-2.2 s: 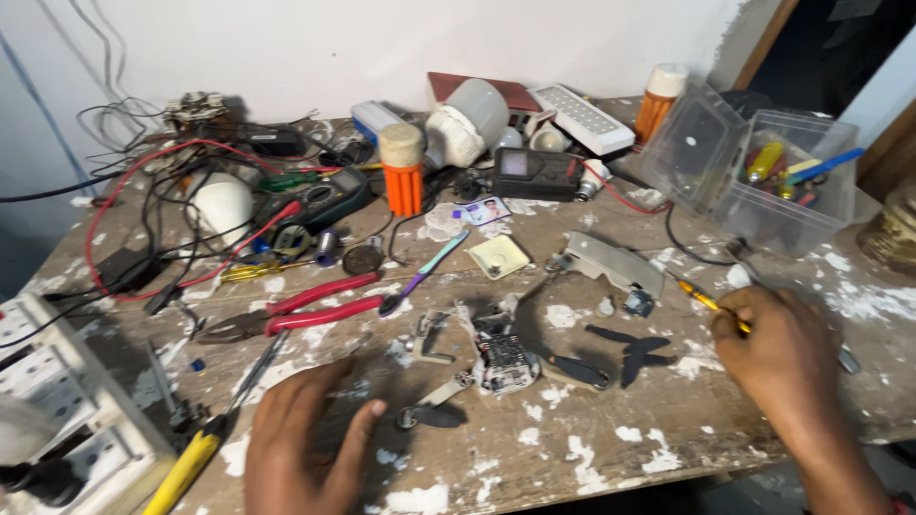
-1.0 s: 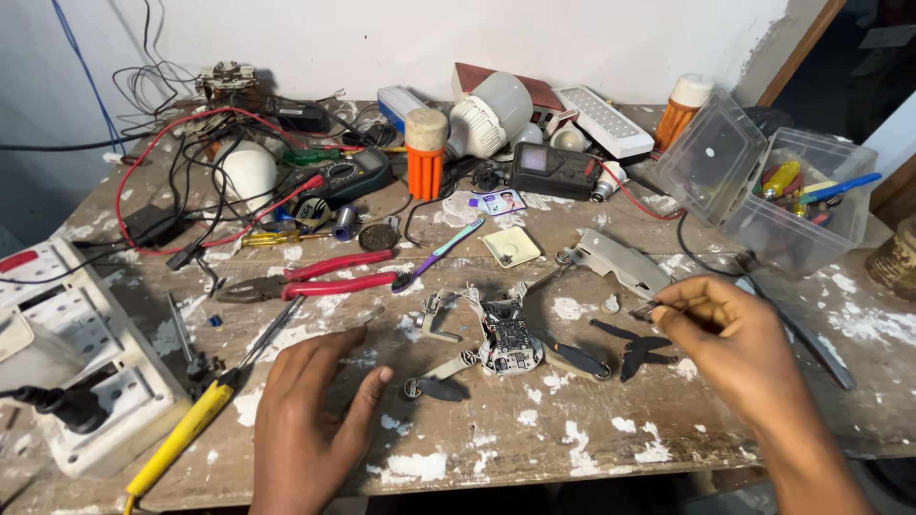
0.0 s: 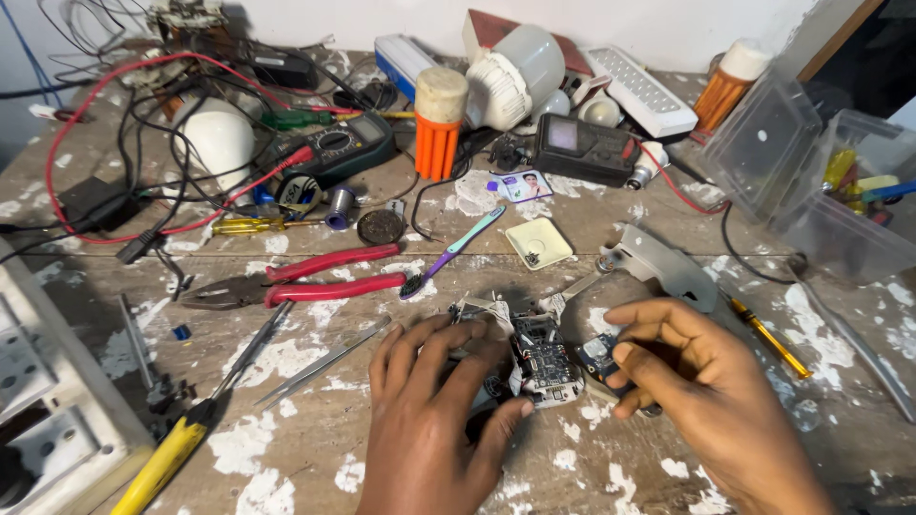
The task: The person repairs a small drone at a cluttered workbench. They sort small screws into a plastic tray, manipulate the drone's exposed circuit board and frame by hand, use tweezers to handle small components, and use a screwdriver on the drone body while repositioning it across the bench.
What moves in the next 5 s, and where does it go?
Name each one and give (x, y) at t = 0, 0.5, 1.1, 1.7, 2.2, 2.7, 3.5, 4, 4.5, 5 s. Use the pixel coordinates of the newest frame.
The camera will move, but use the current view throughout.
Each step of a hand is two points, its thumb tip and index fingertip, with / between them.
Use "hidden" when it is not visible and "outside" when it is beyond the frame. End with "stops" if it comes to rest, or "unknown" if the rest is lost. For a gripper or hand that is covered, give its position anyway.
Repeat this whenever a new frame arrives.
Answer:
small black circuit module with silver square: (601, 353) (599, 361) (606, 356) (595, 358) (584, 362) (579, 360) (598, 352) (585, 358) (574, 375) (570, 366)
left hand: (525, 407)/(500, 344) (536, 396)/(503, 342) (544, 394)/(509, 335) (550, 395)/(520, 337) (547, 395)/(517, 342) (539, 394)/(511, 346) (536, 407)/(506, 359) (533, 410)/(505, 362) (532, 420)/(510, 367) (532, 418)/(512, 370)
right hand: (619, 352)/(611, 325) (613, 356)/(605, 330) (628, 345)/(630, 331) (618, 346)/(622, 330) (604, 352)/(606, 334) (600, 349)/(594, 331) (624, 352)/(618, 342) (609, 363)/(604, 343) (595, 372)/(585, 356) (587, 359)/(582, 347)

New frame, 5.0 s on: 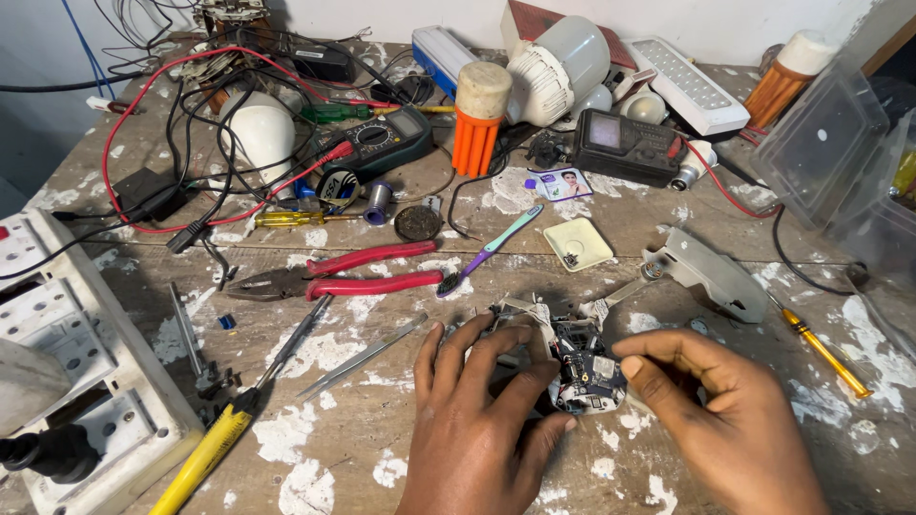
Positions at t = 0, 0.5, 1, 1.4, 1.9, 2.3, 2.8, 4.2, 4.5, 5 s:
small grey drone with exposed circuit board: (584, 365) (584, 362) (584, 363) (588, 368) (621, 373) (610, 380) (589, 395) (648, 411) (647, 420) (641, 440)
small black circuit module with silver square: (604, 372) (600, 362) (637, 330) (645, 329) (672, 291) (681, 309) (705, 282) (701, 406) (709, 436) (722, 407)
left hand: (570, 429)/(550, 377) (569, 426)/(551, 377) (571, 426)/(550, 385) (573, 428)/(545, 382) (685, 410)/(560, 356) (642, 401)/(578, 370) (601, 449)/(560, 367) (615, 443)/(613, 363) (619, 454)/(622, 378) (604, 467)/(625, 397)
right hand: (626, 369)/(621, 355) (616, 351)/(610, 347) (658, 329)/(644, 314) (663, 319)/(645, 314) (689, 278)/(666, 277) (697, 296)/(676, 294) (727, 274)/(698, 267) (720, 386)/(690, 383) (732, 411)/(707, 409) (753, 391)/(733, 375)

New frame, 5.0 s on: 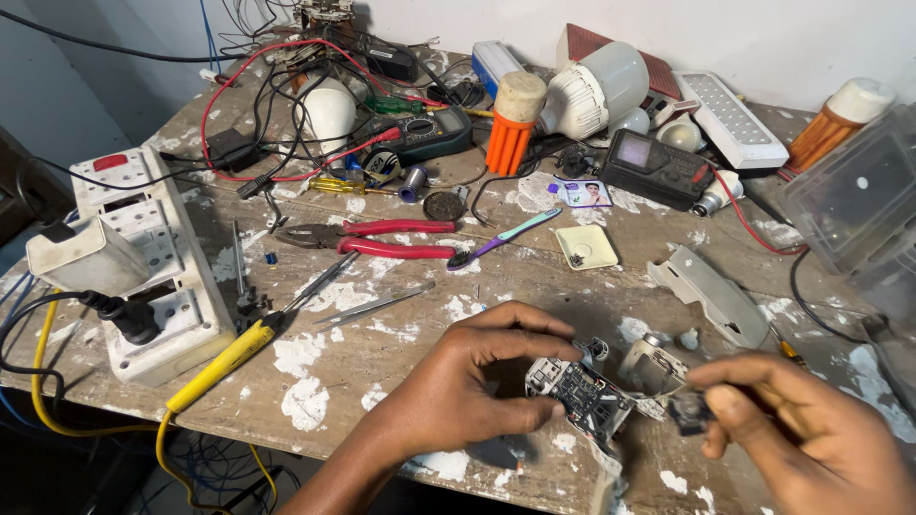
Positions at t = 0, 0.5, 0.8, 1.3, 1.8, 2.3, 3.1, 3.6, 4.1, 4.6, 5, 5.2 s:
small grey drone with exposed circuit board: (581, 396) (580, 392) (580, 396) (582, 398) (591, 403) (597, 415) (590, 398) (587, 390) (591, 391) (593, 397) (600, 395) (601, 394)
small black circuit module with silver square: (688, 412) (631, 393) (627, 395) (624, 396) (633, 400) (632, 418) (612, 406) (604, 411) (606, 413) (577, 404) (606, 413) (609, 410)
left hand: (546, 415)/(575, 358) (544, 410)/(572, 355) (550, 413)/(572, 361) (549, 414)/(572, 364) (560, 413)/(584, 365) (565, 413)/(578, 366) (559, 412)/(562, 366) (578, 433)/(582, 393) (578, 424)/(578, 399) (549, 411)/(551, 392) (579, 423)/(580, 403) (584, 420)/(585, 402)
right hand: (719, 400)/(706, 385) (655, 388)/(649, 363) (652, 388)/(646, 366) (647, 385)/(640, 359) (652, 383)/(644, 368) (649, 410)/(637, 381) (627, 388)/(624, 363) (620, 386)/(613, 351) (625, 387)/(616, 357) (672, 383)/(667, 363) (669, 400)/(666, 376) (659, 413)/(648, 389)

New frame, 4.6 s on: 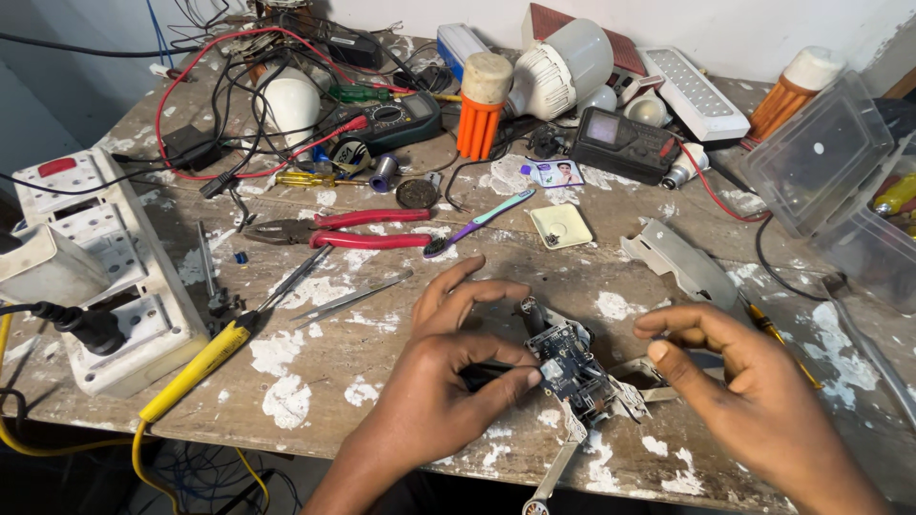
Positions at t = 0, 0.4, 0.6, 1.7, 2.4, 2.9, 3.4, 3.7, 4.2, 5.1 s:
small black circuit module with silver square: (557, 376) (584, 383) (588, 380) (589, 381) (580, 380) stops
left hand: (529, 386)/(531, 368) (560, 395)/(559, 376) (564, 392)/(564, 374) (551, 401)/(553, 364) (547, 396)/(545, 365) (545, 399)/(547, 373) (548, 394)/(552, 372) stops
right hand: (647, 351)/(642, 332) (645, 367)/(642, 344) (636, 380)/(625, 358) (640, 423)/(619, 396) (630, 421)/(605, 396) (626, 425)/(600, 396) (615, 419)/(599, 392) (611, 415)/(602, 394) (610, 419)/(599, 396) (610, 398)/(607, 381)

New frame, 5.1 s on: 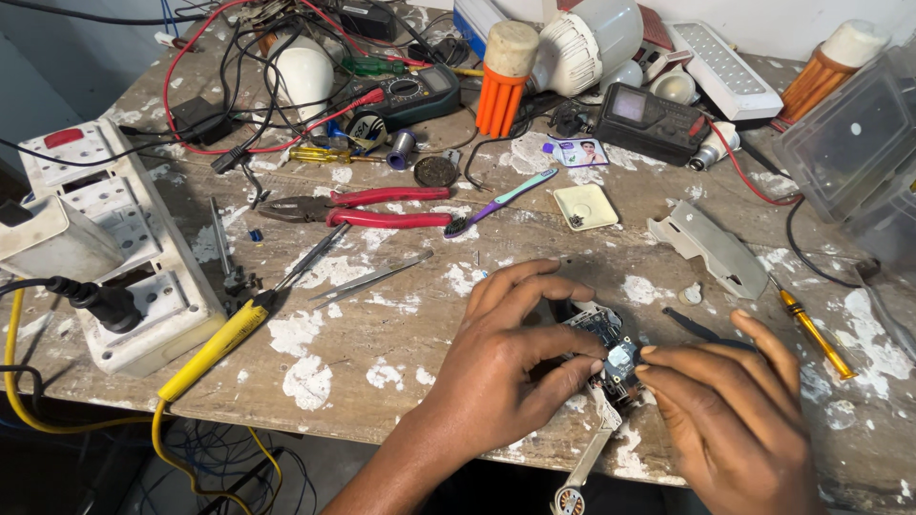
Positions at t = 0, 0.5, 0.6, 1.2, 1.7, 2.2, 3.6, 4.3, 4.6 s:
small black circuit module with silver square: (620, 359) (664, 355) (706, 351) (677, 356) (662, 352) (674, 354) (680, 358) (670, 362) (629, 376)
left hand: (588, 375)/(595, 356) (597, 364)/(598, 311) (582, 345)/(579, 298) (572, 344)/(560, 315) (570, 341)/(562, 321) stops
right hand: (647, 385)/(647, 366) (689, 349)/(688, 345) (723, 334)/(725, 340) (707, 365)/(716, 366) (688, 354)/(699, 355) (695, 358)/(709, 365) (707, 367)/(718, 378) (694, 370)/(705, 380) (651, 397)/(657, 398)

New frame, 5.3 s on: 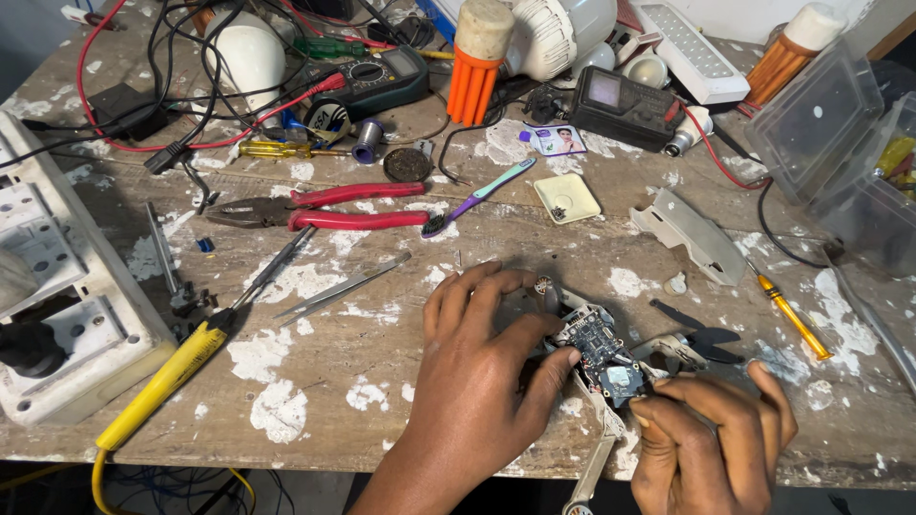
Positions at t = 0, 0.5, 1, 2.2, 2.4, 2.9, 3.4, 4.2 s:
left hand: (571, 361)/(553, 331) (585, 386)/(571, 356) (587, 422)/(606, 396) (582, 418)/(613, 393) stops
right hand: (645, 403)/(651, 402) (636, 400)/(646, 399) (651, 405)/(655, 404) (638, 409)/(653, 400) (636, 409)/(651, 393) (633, 413)/(650, 391) (635, 410)/(660, 383) (642, 409)/(655, 388)

